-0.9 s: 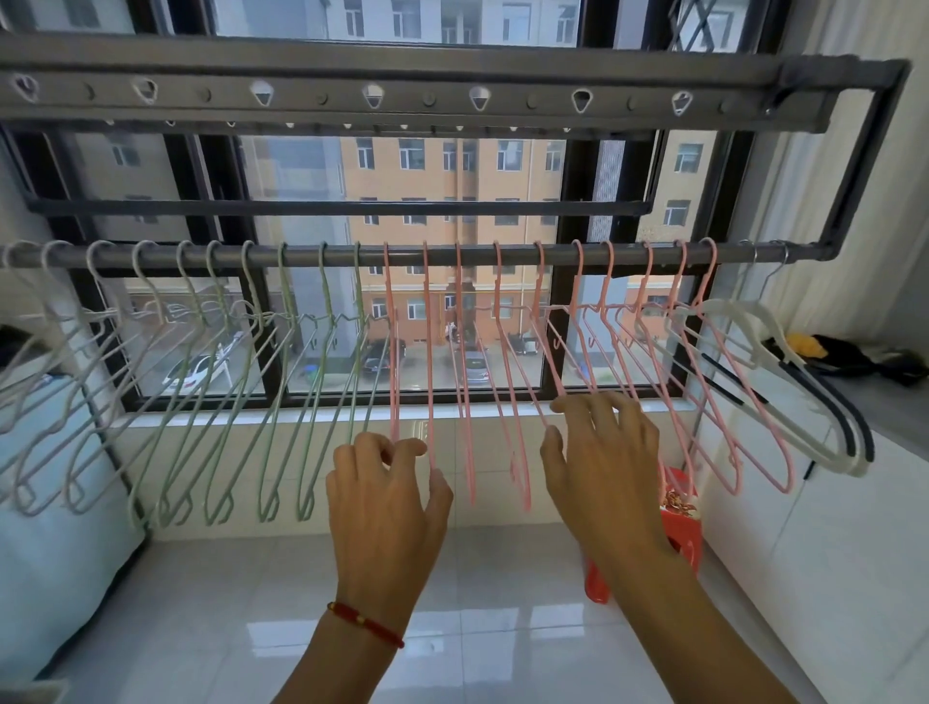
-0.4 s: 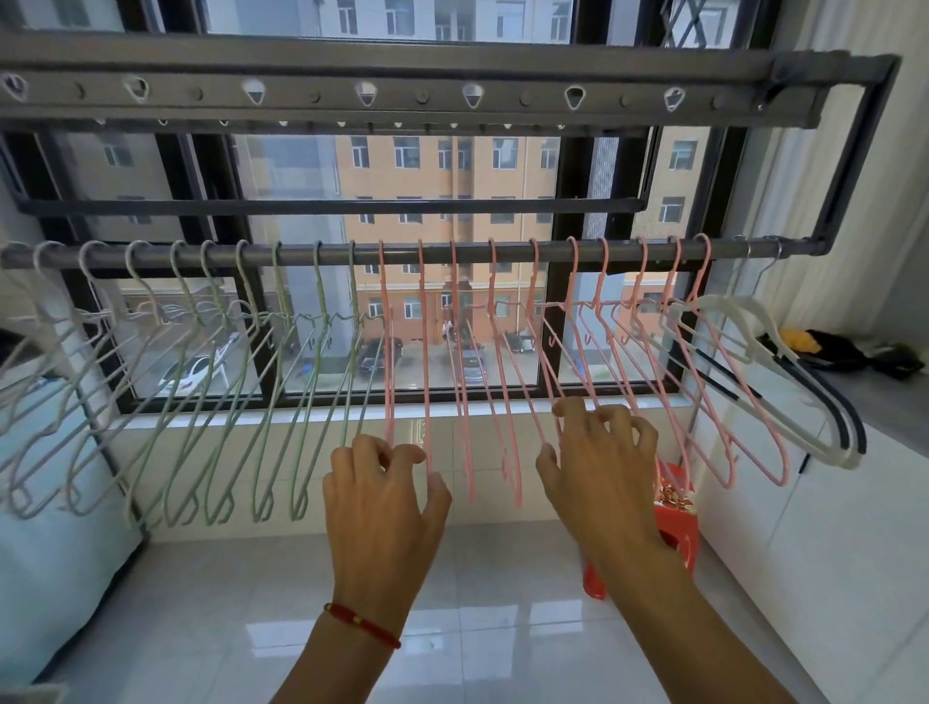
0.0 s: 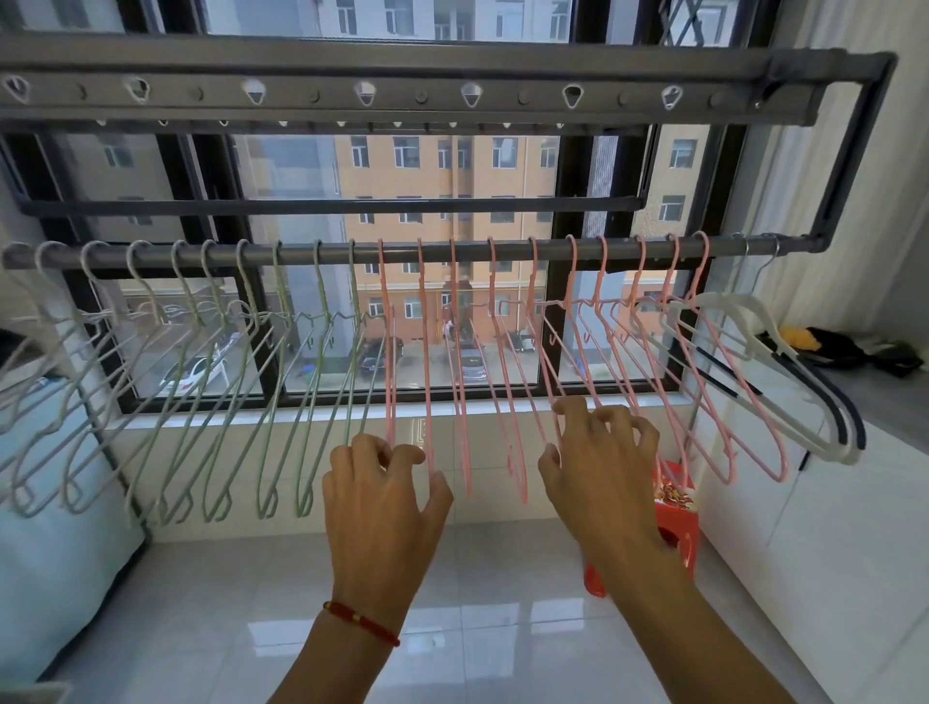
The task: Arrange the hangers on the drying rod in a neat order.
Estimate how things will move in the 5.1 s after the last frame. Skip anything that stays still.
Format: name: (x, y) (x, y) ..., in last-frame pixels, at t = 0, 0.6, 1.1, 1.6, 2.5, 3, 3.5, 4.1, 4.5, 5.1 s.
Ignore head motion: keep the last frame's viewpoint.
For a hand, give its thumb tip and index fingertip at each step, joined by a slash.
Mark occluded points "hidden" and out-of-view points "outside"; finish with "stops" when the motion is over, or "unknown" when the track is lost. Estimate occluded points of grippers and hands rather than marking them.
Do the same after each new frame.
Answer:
pink wire hanger: (389, 369) (390, 370) (381, 371) (383, 369) (416, 385) stops
left hand: (433, 481)/(411, 466) (401, 471)/(382, 444) (372, 481)/(358, 451) (380, 475)/(362, 444) (690, 476)/(679, 455) (681, 462)/(655, 458) (697, 460)/(678, 466) stops
right hand: (546, 450)/(564, 412) (580, 445)/(589, 423) (528, 438)/(531, 413) (540, 443)/(544, 417) (760, 450)/(766, 421) (765, 435)/(749, 419) (726, 432)/(726, 425) (707, 431)/(718, 443) (710, 439)/(717, 442) (717, 436)/(719, 440)

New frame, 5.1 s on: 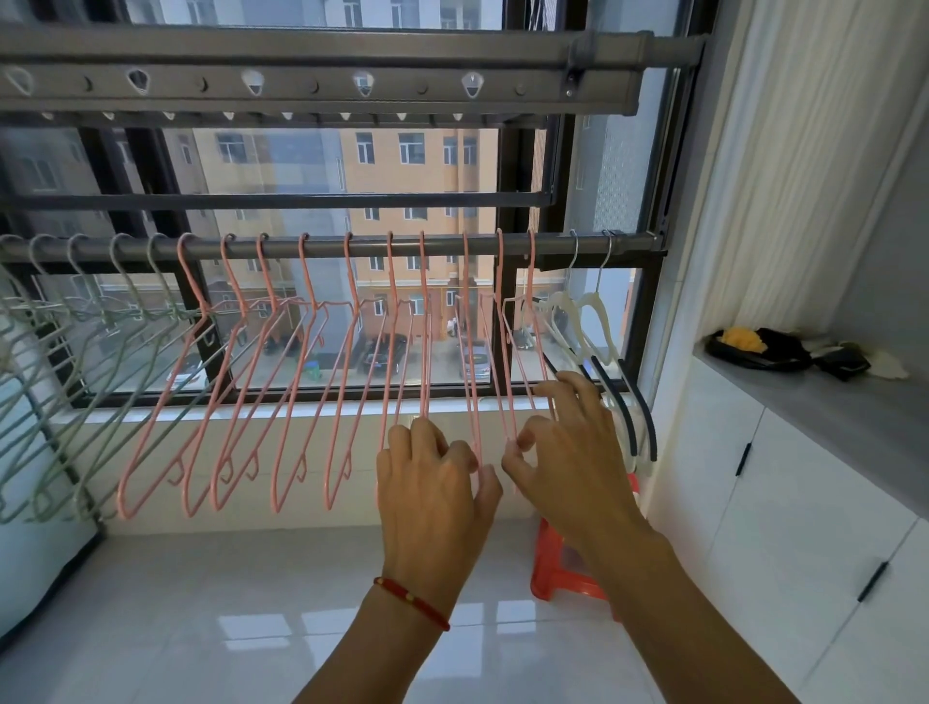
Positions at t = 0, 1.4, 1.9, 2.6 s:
white hanger with black pads: (576, 357) (583, 367) (583, 366) (599, 368)
left hand: (485, 467)/(463, 472) (572, 471)/(538, 466) (571, 466)/(534, 464) (572, 459)/(543, 448)
right hand: (509, 444)/(519, 448) (604, 439)/(611, 412) (596, 440)/(608, 411) (632, 424)/(626, 407)

